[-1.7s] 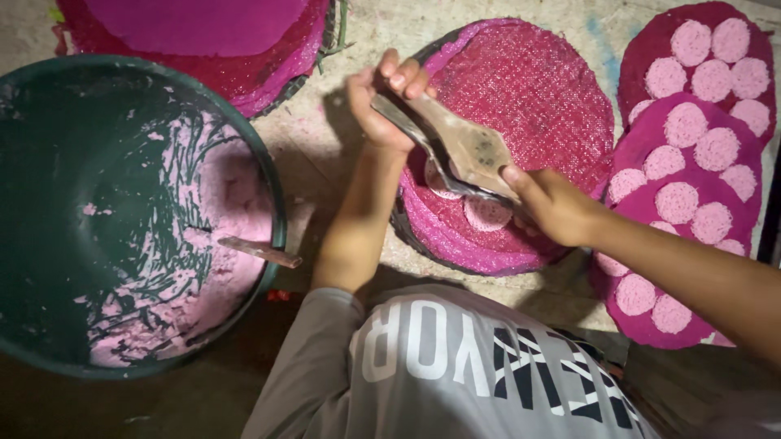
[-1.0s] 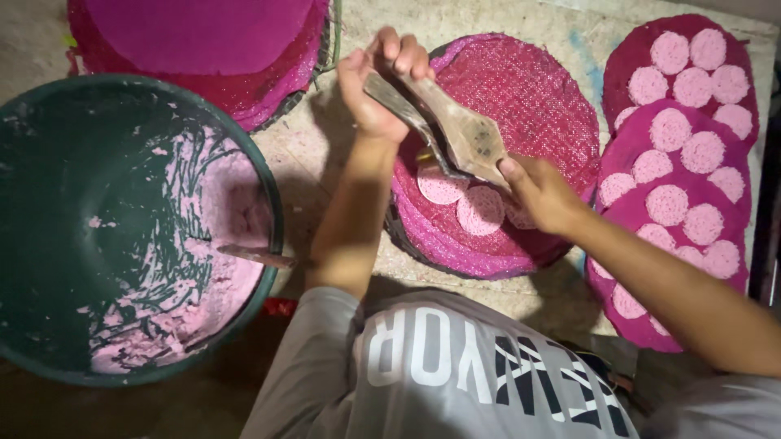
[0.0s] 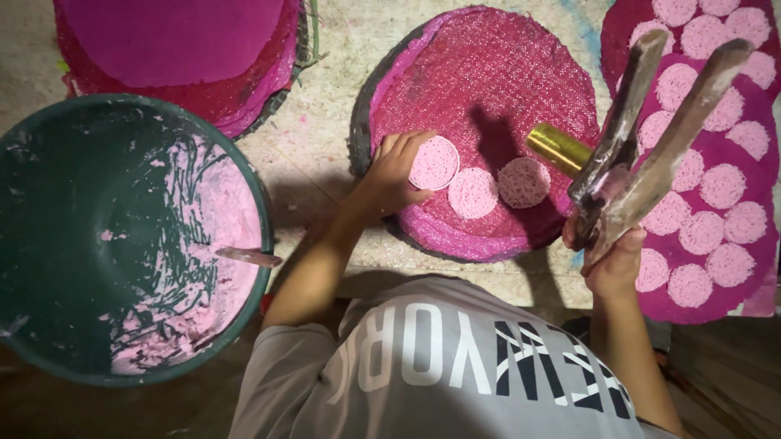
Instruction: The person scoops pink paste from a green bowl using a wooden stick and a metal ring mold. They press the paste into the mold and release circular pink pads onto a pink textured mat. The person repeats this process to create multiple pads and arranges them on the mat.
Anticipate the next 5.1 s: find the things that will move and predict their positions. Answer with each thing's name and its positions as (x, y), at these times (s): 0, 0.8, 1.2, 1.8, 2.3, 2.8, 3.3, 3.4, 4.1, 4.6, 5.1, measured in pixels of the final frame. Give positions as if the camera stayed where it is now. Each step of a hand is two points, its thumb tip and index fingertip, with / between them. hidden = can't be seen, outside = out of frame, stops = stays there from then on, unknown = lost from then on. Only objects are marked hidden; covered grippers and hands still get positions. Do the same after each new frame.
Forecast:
wooden hand press with brass barrel: (622, 171) (573, 147) (467, 123) (419, 97) (412, 77) (468, 35) (372, 356) (338, 406) outside (57, 367) (95, 357)
thin ring mold: (432, 162) (432, 111) (413, 108) stops
wooden scooping stick: (229, 254) (229, 254) (229, 254) (229, 254) (229, 254) (229, 254) hidden hidden hidden (168, 296) (131, 208)
left hand: (430, 198)/(433, 133) (408, 122)/(415, 73) (386, 43)/(405, 12) (310, 47)/(330, 61) (310, 24)/(327, 43) (356, 16)/outside (419, 397)/(426, 393) outside/(401, 428) (120, 436)/(130, 396) (92, 363)/(92, 345) (114, 338)/(119, 319)
right hand: (645, 240)/(594, 201) (606, 212)/(557, 192) (524, 129)/(516, 179) (462, 94)/(489, 135) (457, 87)/(475, 107) (523, 48)/(537, 70) (445, 382)/(426, 289) (424, 425)/(406, 348) (72, 300)/(34, 312) (208, 300)/(222, 281) (155, 204)/(153, 189)

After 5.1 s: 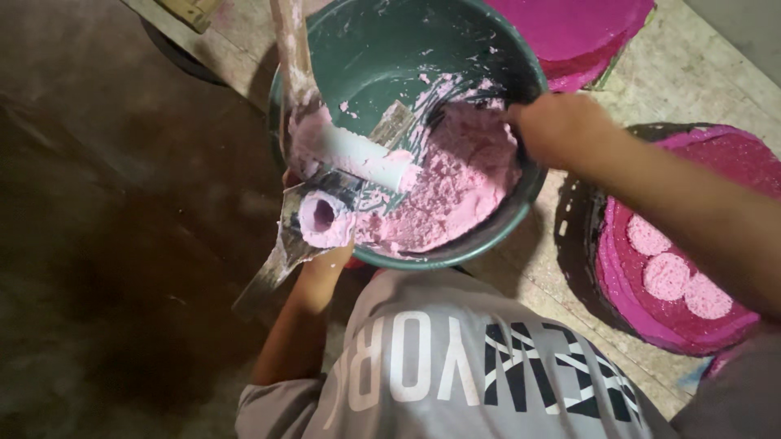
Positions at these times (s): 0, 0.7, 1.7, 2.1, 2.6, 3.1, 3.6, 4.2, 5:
wooden hand press with brass barrel: (315, 189) (317, 171) (386, 128) (384, 107) (405, 107) (423, 175) (425, 185) (377, 116) (686, 252)
wooden scooping stick: (494, 122) (467, 213) (538, 180) (470, 194) (513, 189) (542, 214) (526, 223) (482, 175) (475, 185)
left hand: (350, 189)/(348, 176) (341, 179)/(332, 159) (435, 155)/(413, 90) (411, 115)/(371, 50) (408, 106)/(396, 48) (439, 192)/(437, 166) (432, 186)/(439, 155) (403, 137)/(387, 102) (514, 207)/(519, 193)
right hand: (532, 138)/(527, 124) (524, 241)/(498, 218) (615, 232)/(593, 188) (509, 231)/(499, 184) (542, 214)/(530, 176) (569, 251)/(533, 210) (542, 251)/(515, 216) (503, 219)/(490, 185) outside

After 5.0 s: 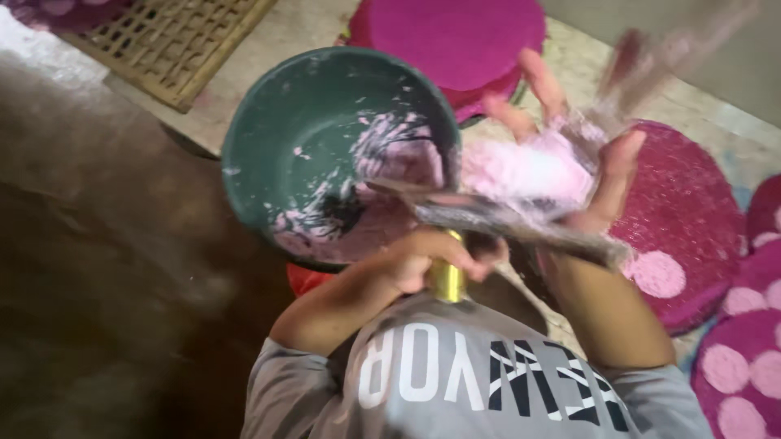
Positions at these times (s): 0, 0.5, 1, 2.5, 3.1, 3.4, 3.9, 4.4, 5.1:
wooden hand press with brass barrel: (525, 195) (593, 317) (673, 245) (716, 225) outside outside outside outside (616, 187)
thin ring mold: (600, 181) (600, 181) (600, 181) (600, 181) (600, 181) (600, 181) (596, 239) (571, 197) (564, 195)
round tray with pink textured mat: (647, 226) (647, 226) (647, 226) (597, 236) (615, 215) (634, 214) stops
left hand: (407, 200)/(413, 189) (569, 288)/(579, 294) (662, 221)/(672, 237) (544, 146)/(553, 140) (522, 266)/(501, 216) (531, 255)/(520, 203) (573, 268)/(608, 204) (556, 229)/(573, 157) (541, 100)/(568, 117)
right hand: (589, 171)/(596, 69) (654, 363)/(701, 331) (746, 291)/(673, 280) (724, 294)/(691, 251) outside/(748, 296) (776, 358)/(745, 308) (773, 368)/(744, 321) (762, 358)/(729, 310) (653, 204)/(635, 260)

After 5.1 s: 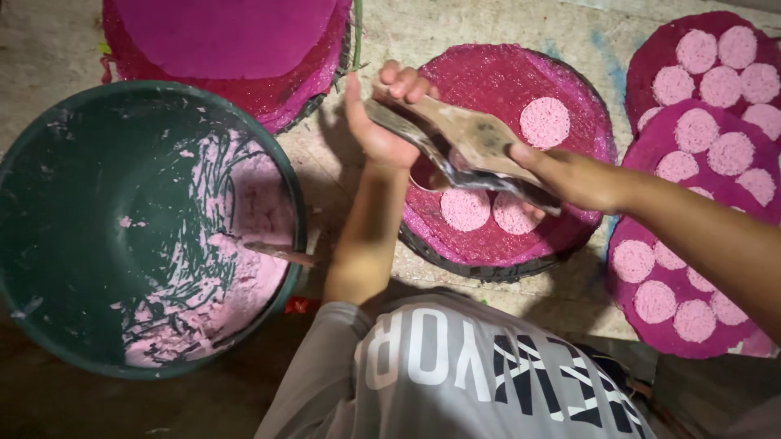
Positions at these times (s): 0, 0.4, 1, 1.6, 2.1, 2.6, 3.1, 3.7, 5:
wooden hand press with brass barrel: (470, 146) (441, 147) (431, 138) (443, 127) (513, 127) (626, 172) (671, 196) (432, 316) (44, 327)
thin ring mold: (430, 168) (430, 168) (430, 168) (430, 168) (426, 167) (431, 171) (484, 146) (466, 147) (466, 147)
left hand: (346, 76)/(384, 87) (340, 91)/(363, 101) (330, 74)/(356, 89) (340, 68)/(367, 81) (430, 192)/(406, 124) (438, 201)/(423, 131) (487, 179)/(491, 101) (440, 337)/(461, 281) (88, 362)/(113, 348)
right hand: (514, 150)/(522, 206) (481, 154)/(505, 201) (474, 151)/(488, 180) (477, 140)/(493, 162) (563, 185)/(519, 182) (646, 239)/(587, 220) (678, 261)/(605, 240) (502, 360)/(528, 292) (162, 289)/(122, 261)

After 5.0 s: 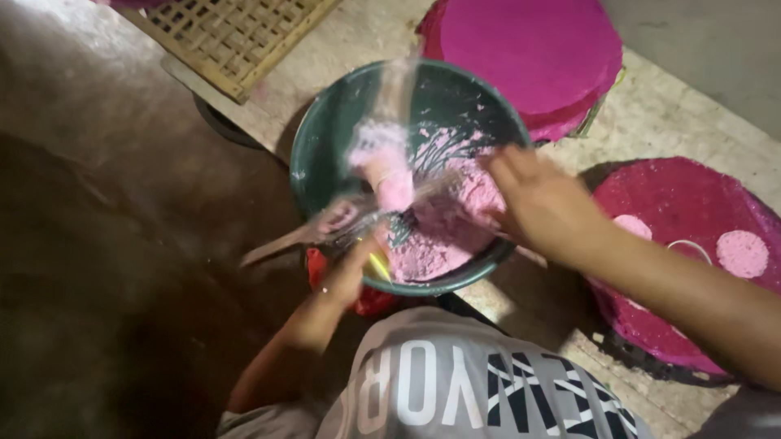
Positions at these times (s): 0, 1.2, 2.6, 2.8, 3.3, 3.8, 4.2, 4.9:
wooden hand press with brass barrel: (366, 189) (333, 204) (384, 184) (402, 185) (413, 189) (418, 192) (377, 159) (385, 140)
wooden scooping stick: (500, 237) (459, 214) (508, 192) (474, 197) (486, 212) (497, 221) (473, 196) (459, 210)
left hand: (374, 232)/(385, 234) (354, 193)/(347, 178) (389, 202)/(388, 166) (410, 208)/(412, 173) (428, 206)/(426, 160) (422, 209)/(419, 151) (397, 172)/(373, 132) (404, 159)/(372, 112)
right hand: (497, 214)/(492, 179) (499, 232)/(485, 226) (571, 219)/(514, 184) (501, 222)/(472, 195) (499, 235)/(475, 204) (509, 243)/(498, 215) (515, 235)/(499, 185) (474, 226)/(464, 198)

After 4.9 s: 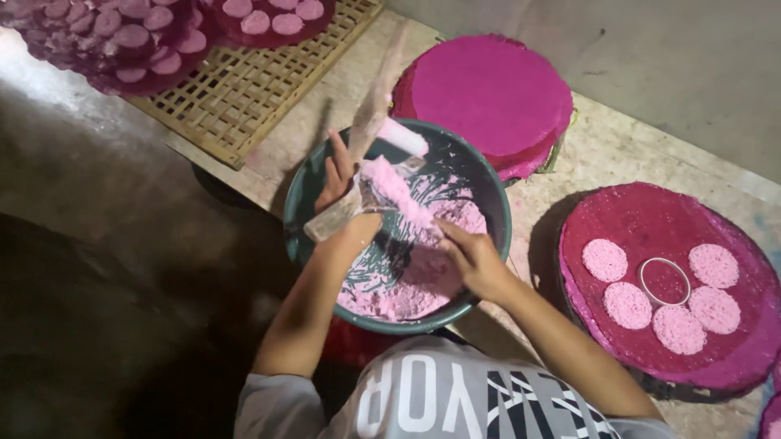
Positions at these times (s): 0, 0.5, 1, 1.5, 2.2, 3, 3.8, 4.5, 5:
wooden hand press with brass barrel: (360, 168) (474, 196) (567, 319) (630, 307) (743, 381) (664, 325) (706, 263) (690, 257) (669, 253)
wooden scooping stick: (433, 227) (487, 234) stops
round tray with pink textured mat: (669, 287) (669, 287) (669, 287) (669, 287) (611, 286) (631, 269) stops
left hand: (379, 184)/(346, 144) (437, 247)/(451, 247) (531, 323)/(548, 304) (608, 328)/(627, 298) (523, 261)/(522, 233) (606, 227)/(631, 224) (649, 176)/(665, 175) (634, 174)/(650, 184) (625, 170)/(644, 179)
right hand: (450, 241)/(438, 216) (533, 240)/(527, 174) (657, 347)/(682, 320) (670, 390)/(657, 314) outside/(699, 410) (721, 405)/(655, 384) (759, 301)/(708, 338) (732, 294)/(710, 342) (708, 289)/(689, 334)

